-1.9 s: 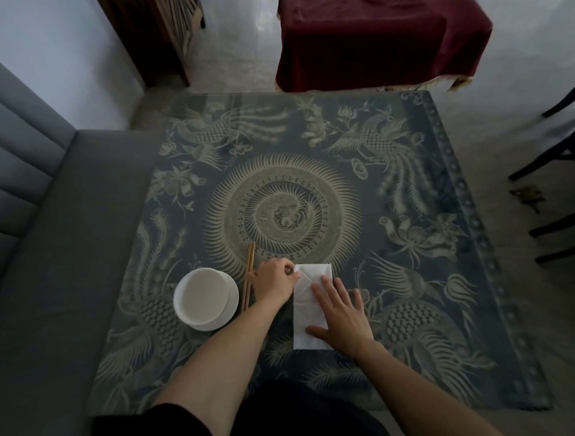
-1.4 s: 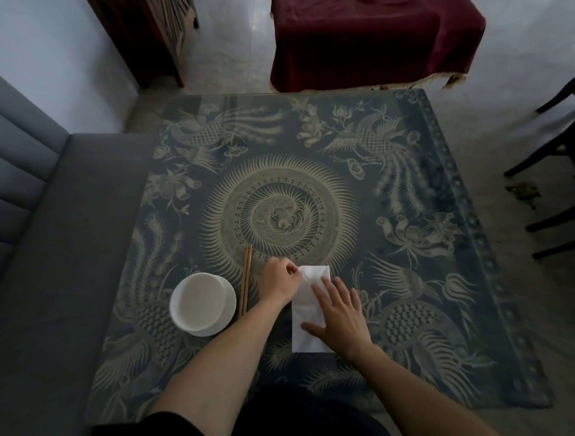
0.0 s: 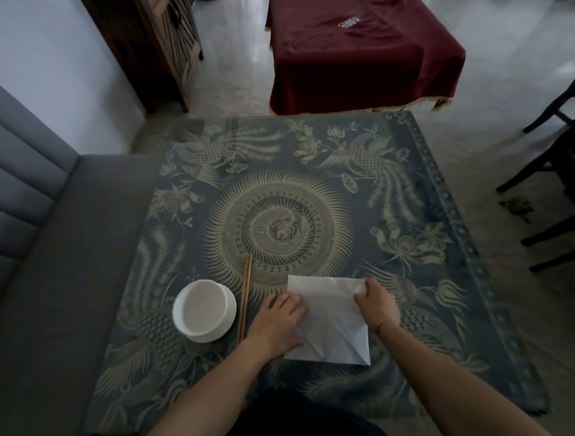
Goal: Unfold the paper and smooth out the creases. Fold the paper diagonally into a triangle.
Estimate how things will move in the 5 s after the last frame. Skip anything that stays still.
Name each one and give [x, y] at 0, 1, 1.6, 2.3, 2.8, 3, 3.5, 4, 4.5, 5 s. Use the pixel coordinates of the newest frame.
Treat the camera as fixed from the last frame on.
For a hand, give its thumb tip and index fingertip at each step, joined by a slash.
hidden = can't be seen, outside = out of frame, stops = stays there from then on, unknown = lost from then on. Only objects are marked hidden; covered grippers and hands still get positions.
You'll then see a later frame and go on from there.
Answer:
left hand: [304, 337]/[305, 302] [316, 322]/[311, 294] [304, 331]/[289, 292] [296, 302]/[287, 275] [308, 345]/[300, 314] [294, 348]/[282, 317] [290, 353]/[276, 321] [297, 331]/[294, 310] [299, 305]/[298, 291] [298, 333]/[303, 314]
right hand: [360, 294]/[362, 288] [324, 322]/[325, 293] [342, 314]/[356, 284] [341, 299]/[353, 273] [332, 345]/[340, 317] [349, 346]/[359, 319] [350, 349]/[360, 318] [351, 306]/[368, 287] [338, 295]/[349, 281] [352, 283]/[347, 274]

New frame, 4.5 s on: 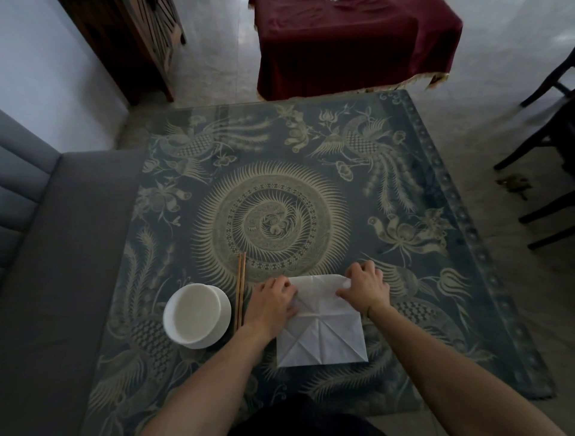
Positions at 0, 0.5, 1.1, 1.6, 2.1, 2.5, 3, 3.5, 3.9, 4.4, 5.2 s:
white paper napkin: [320, 319] [327, 309] [324, 312] [310, 317] [316, 316] [316, 318] [317, 318] [320, 324] stops
left hand: [296, 303]/[295, 289] [297, 333]/[301, 312] [316, 344]/[315, 300] [286, 321]/[288, 308] [280, 318]/[284, 307] [284, 322]/[288, 309] [333, 334]/[333, 298] [312, 320]/[306, 287] [293, 303]/[285, 273] [307, 358]/[300, 322] [299, 295]/[298, 268]
right hand: [337, 290]/[348, 275] [351, 277]/[345, 268] [334, 292]/[328, 282] [319, 327]/[308, 312] [309, 343]/[302, 326] [297, 359]/[297, 333] [330, 340]/[340, 307] [345, 347]/[357, 316] [373, 352]/[388, 323] [336, 359]/[347, 323] [332, 371]/[327, 336]

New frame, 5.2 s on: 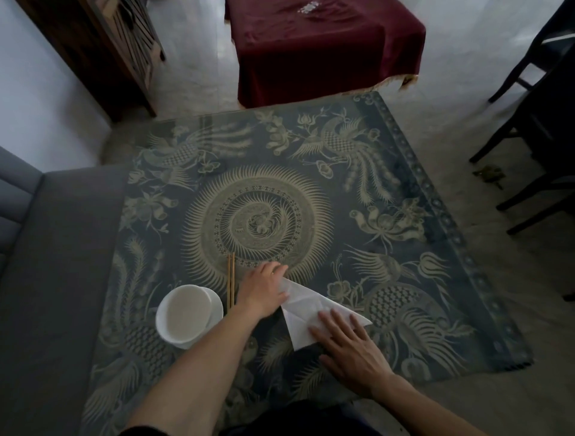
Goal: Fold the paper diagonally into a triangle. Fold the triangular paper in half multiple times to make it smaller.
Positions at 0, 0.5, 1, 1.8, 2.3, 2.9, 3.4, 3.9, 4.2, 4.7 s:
white paper napkin: [311, 314] [311, 316] [307, 313] [291, 300] [320, 316] [306, 309] stops
left hand: [288, 289]/[286, 263] [279, 293]/[281, 282] [281, 291]/[282, 286] [293, 270]/[292, 270] [315, 301]/[316, 299] [331, 323]/[330, 311] [338, 330]/[328, 317] [289, 332]/[287, 304] [302, 335]/[299, 298] [280, 356]/[274, 321]
right hand: [323, 358]/[317, 325] [324, 358]/[316, 324] [317, 362]/[312, 329] [313, 340]/[310, 314] [342, 349]/[338, 323] [354, 360]/[352, 330] [353, 359]/[352, 327] [318, 332]/[315, 300] [306, 329]/[310, 293] [308, 333]/[314, 296]

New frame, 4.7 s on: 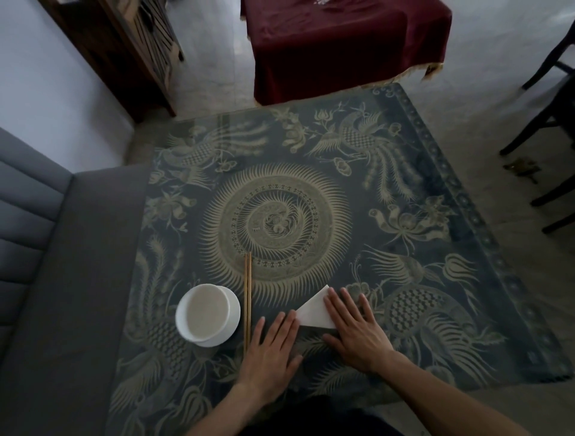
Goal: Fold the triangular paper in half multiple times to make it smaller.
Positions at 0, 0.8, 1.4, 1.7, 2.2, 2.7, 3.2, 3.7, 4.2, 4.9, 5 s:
white paper napkin: [321, 312] [321, 309] [322, 310] [325, 310] [328, 311] [332, 313] [320, 316] [315, 314] [324, 318] [320, 325] [319, 326]
left hand: [297, 357]/[291, 321] [313, 352]/[307, 313] [312, 354]/[307, 317] [323, 328]/[317, 294] [329, 324]/[323, 289] [329, 324]/[322, 289] [320, 333]/[313, 298] [297, 355]/[288, 322] [295, 339]/[285, 311] [324, 333]/[311, 299] [323, 340]/[309, 305]
right hand: [325, 335]/[331, 297] [314, 330]/[310, 298] [333, 305]/[334, 277] [331, 325]/[334, 292] [332, 326]/[336, 292] [358, 332]/[368, 300] [320, 325]/[320, 291] [315, 321]/[316, 289] [331, 321]/[326, 291] [322, 337]/[320, 301] [322, 340]/[320, 301]

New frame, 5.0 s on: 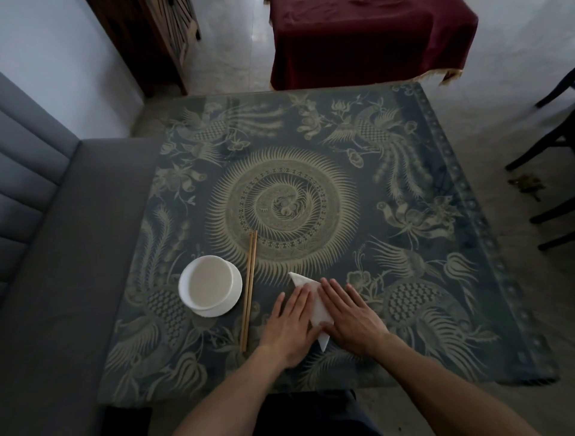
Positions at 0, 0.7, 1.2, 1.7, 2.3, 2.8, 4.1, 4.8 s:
left hand: [322, 321]/[311, 287] [314, 373]/[319, 332] [311, 336]/[315, 316] [313, 284]/[302, 263] [307, 293]/[307, 280] [307, 280]/[309, 279] [313, 335]/[311, 307] [309, 333]/[311, 301]
right hand: [321, 321]/[322, 284] [329, 318]/[320, 284] [325, 316]/[323, 281] [324, 301]/[329, 279] [324, 310]/[333, 285] [329, 328]/[326, 307] [325, 334]/[325, 300] [341, 319]/[345, 295]

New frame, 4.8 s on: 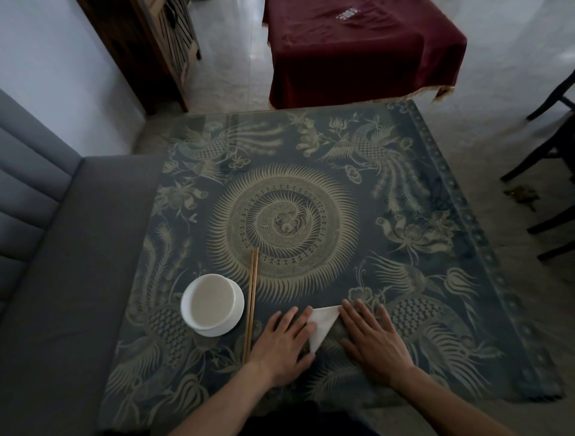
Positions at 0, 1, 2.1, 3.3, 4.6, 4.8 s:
left hand: [312, 351]/[313, 319] [318, 364]/[322, 323] [321, 340]/[314, 306] [305, 375]/[304, 340] [316, 308]/[317, 296] [319, 311]/[314, 300]
right hand: [344, 337]/[347, 311] [330, 349]/[325, 306] [328, 352]/[326, 307] [329, 353]/[327, 306] [348, 328]/[360, 292] [345, 326]/[352, 295]

